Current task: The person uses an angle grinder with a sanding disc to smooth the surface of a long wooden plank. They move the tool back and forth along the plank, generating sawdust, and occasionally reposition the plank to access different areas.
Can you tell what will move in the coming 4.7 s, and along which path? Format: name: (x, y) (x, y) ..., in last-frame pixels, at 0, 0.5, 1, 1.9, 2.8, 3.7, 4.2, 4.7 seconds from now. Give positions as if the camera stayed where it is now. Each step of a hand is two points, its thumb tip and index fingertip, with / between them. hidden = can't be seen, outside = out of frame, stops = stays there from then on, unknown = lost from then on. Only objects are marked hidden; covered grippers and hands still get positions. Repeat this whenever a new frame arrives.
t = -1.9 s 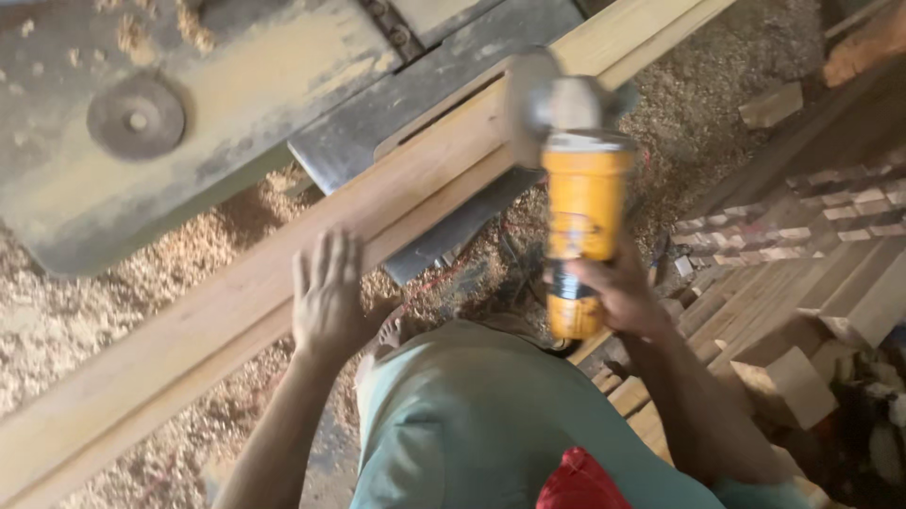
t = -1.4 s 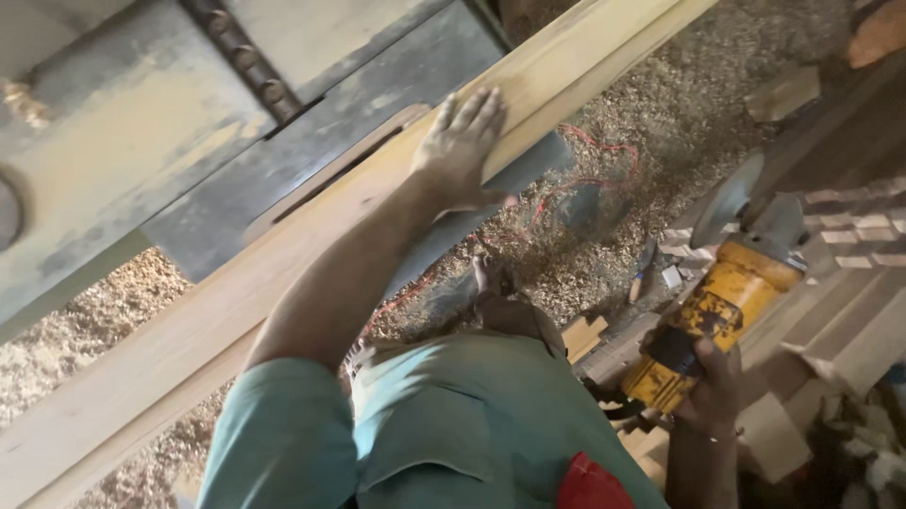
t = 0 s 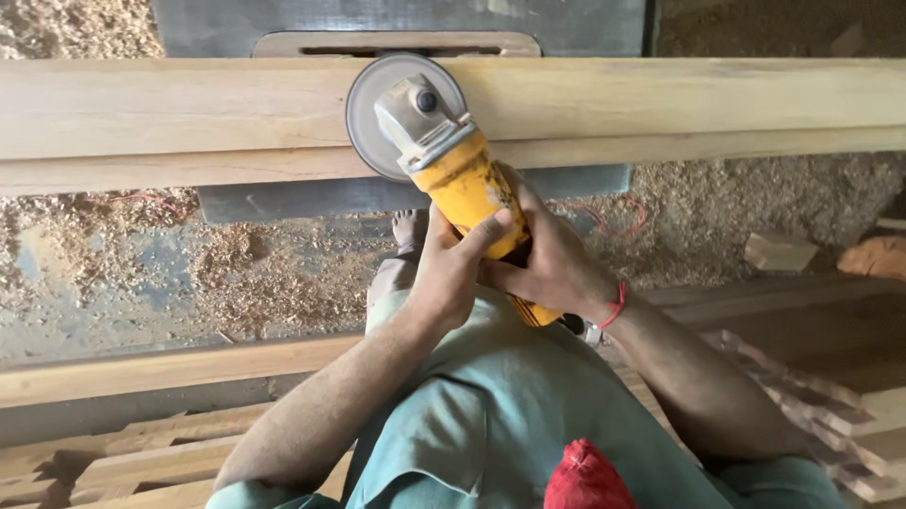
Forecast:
yellow angle grinder with sanding disc: (459, 177) (685, 191) (883, 199) (596, 197) outside outside outside outside
left hand: (506, 215)/(485, 185) (718, 240)/(679, 197) (703, 236)/(726, 149) (629, 245)/(602, 207) (628, 212)/(646, 100) (566, 192)/(569, 100) (628, 233)/(647, 162) (712, 301)/(665, 222)
right hand: (482, 271)/(499, 167) (669, 274)/(714, 178) (831, 249)/(876, 205) (591, 284)/(624, 193) (821, 361)/(825, 326) outside outside/(898, 299) (821, 255)/(858, 195)

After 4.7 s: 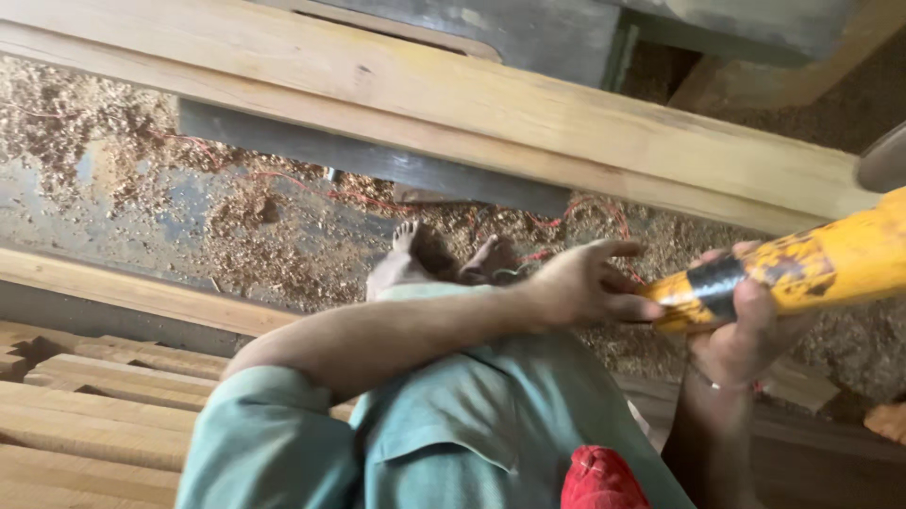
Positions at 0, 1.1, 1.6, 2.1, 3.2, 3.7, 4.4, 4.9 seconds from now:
yellow angle grinder with sanding disc: (828, 263) (458, 150) (726, 243) (893, 314) (662, 179) (419, 212) (201, 164) (227, 123)
left hand: (646, 313)/(625, 243) (480, 175)/(479, 156) (749, 278)/(718, 246) (797, 335)/(786, 273) (474, 294)/(457, 271) (407, 264)/(425, 244) (208, 161)/(231, 144) (242, 129)/(258, 113)
right hand: (748, 293)/(790, 250) (452, 238)/(474, 135) (689, 306)/(744, 236) (830, 352)/(890, 309) (649, 235)/(653, 191) (421, 272)/(419, 214) (237, 242)/(225, 132) (247, 211)/(257, 95)

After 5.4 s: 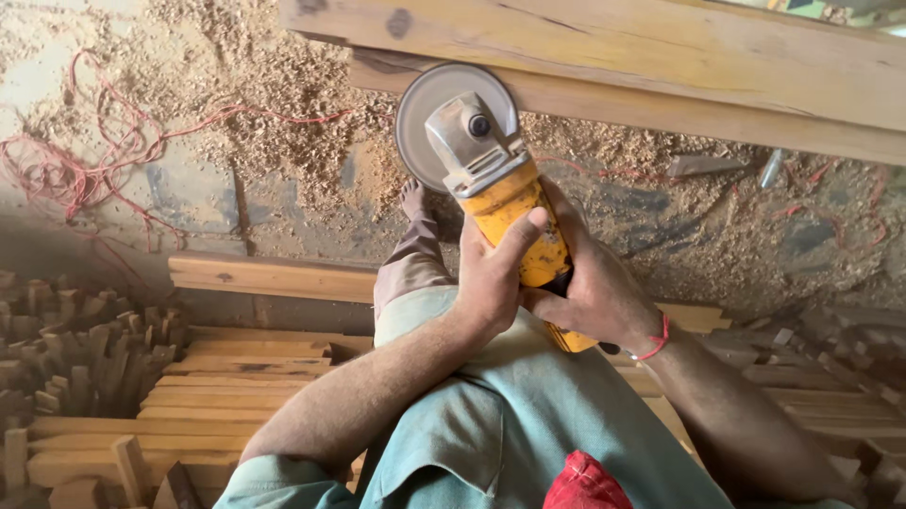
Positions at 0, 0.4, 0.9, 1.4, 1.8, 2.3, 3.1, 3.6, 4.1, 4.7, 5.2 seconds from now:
yellow angle grinder with sanding disc: (504, 202) (617, 203) (687, 204) (445, 153) (432, 156) (659, 172) outside (713, 186) (442, 167) (455, 213) (590, 258)
left hand: (536, 218)/(530, 190) (656, 222)/(636, 189) (726, 219)/(701, 190) (468, 160)/(464, 133) (458, 174)/(450, 148) (692, 196)/(676, 168) outside (746, 208)/(723, 184) (471, 182)/(467, 160) (490, 230)/(484, 198) (616, 274)/(593, 234)
right hand: (527, 295)/(545, 173) (608, 289)/(648, 183) (667, 284)/(720, 183) (473, 249)/(474, 117) (462, 259)/(470, 128) (643, 260)/(707, 160) (876, 274)/outside (698, 265)/(760, 176) (475, 262)/(479, 148) (476, 302)/(498, 187) (564, 332)/(601, 249)

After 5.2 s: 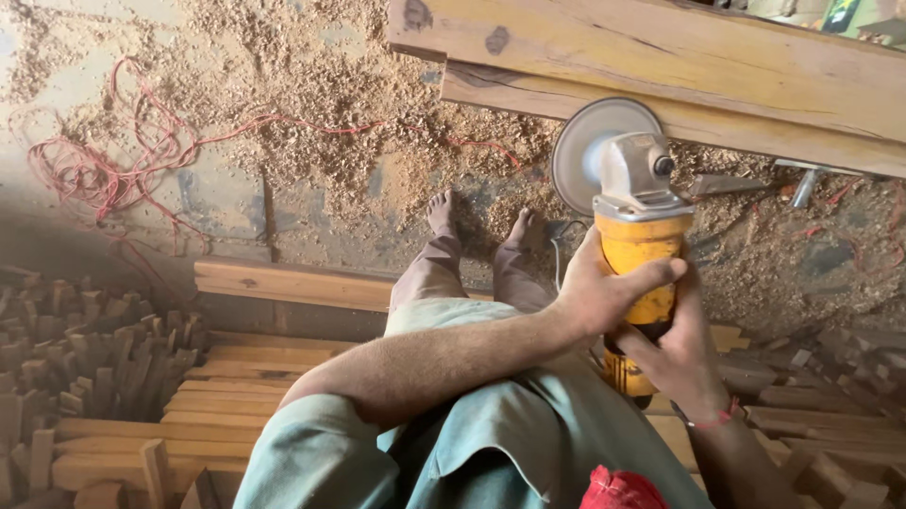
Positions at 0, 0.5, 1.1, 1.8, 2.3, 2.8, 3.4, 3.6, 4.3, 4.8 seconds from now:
yellow angle grinder with sanding disc: (640, 247) (406, 207) (627, 204) (855, 244) outside outside (657, 201) (528, 188) (459, 248) (508, 258)
left hand: (669, 263)/(643, 224) (442, 223)/(448, 197) (660, 226)/(647, 197) (902, 270)/(867, 238) outside outside (688, 221)/(675, 199) (560, 203)/(553, 178) (491, 259)/(487, 229) (550, 278)/(536, 240)
right hand: (607, 320)/(652, 239) (449, 304)/(455, 188) (619, 297)/(676, 190) (822, 323)/(905, 237) outside (881, 332)/outside (661, 288)/(707, 183) (552, 280)/(570, 165) (481, 327)/(490, 218) (526, 344)/(549, 240)

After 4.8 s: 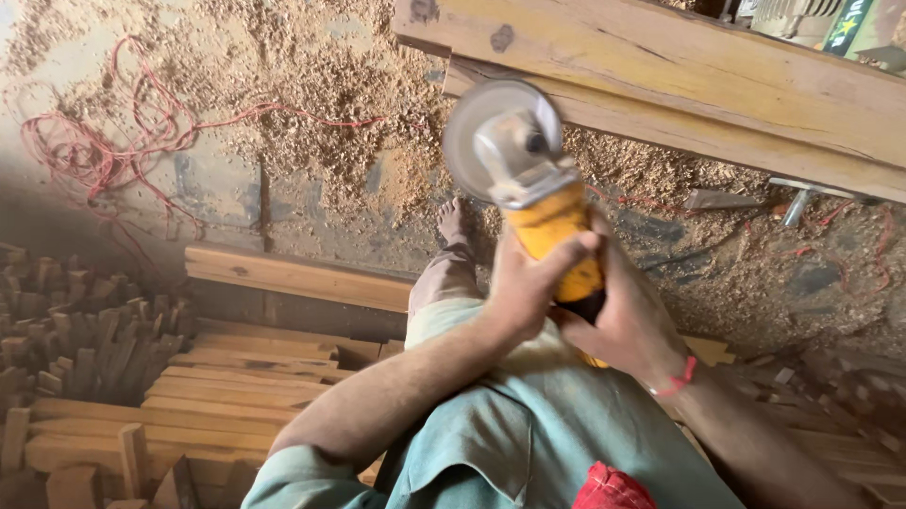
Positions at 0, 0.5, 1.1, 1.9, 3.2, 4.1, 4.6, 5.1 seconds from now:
yellow angle grinder with sanding disc: (546, 221) (492, 222) (555, 208) outside (877, 247) (405, 173) (569, 200) (887, 261)
left hand: (592, 241)/(577, 205) (529, 248)/(517, 212) (599, 235)/(586, 203) outside outside/(896, 254) (443, 191)/(440, 167) (602, 223)/(589, 196) outside/(892, 264)
right hand: (557, 311)/(591, 204) (507, 315)/(522, 228) (565, 306)/(614, 200) outside (848, 332)/outside (453, 284)/(460, 149) (589, 306)/(634, 184) (849, 356)/outside

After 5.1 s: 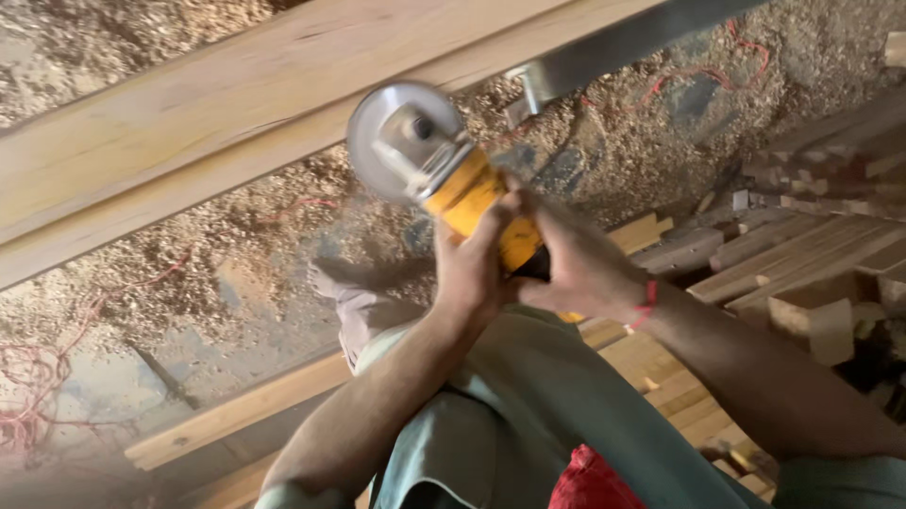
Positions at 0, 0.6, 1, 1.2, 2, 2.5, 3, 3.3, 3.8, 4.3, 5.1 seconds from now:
yellow angle grinder with sanding disc: (466, 194) (725, 95) (507, 200) (424, 231) (610, 141) (740, 102) (482, 230) (349, 285) (549, 186) (829, 75) (545, 211)
left hand: (509, 203)/(492, 179) (773, 95)/(723, 79) (551, 211)/(530, 182) (465, 234)/(448, 208) (659, 144)/(634, 124) (791, 101)/(737, 87) (525, 230)/(506, 205) (390, 282)/(385, 262) (593, 192)/(569, 170) outside/(860, 56) (588, 212)/(571, 191)
right hand: (506, 284)/(502, 171) (720, 181)/(751, 79) (537, 289)/(535, 192) (474, 310)/(459, 199) (645, 233)/(645, 111) (750, 189)/(760, 88) (538, 303)/(514, 201) (431, 345)/(385, 249) (603, 272)/(592, 155) (849, 176)/(872, 53) (606, 287)/(578, 188)

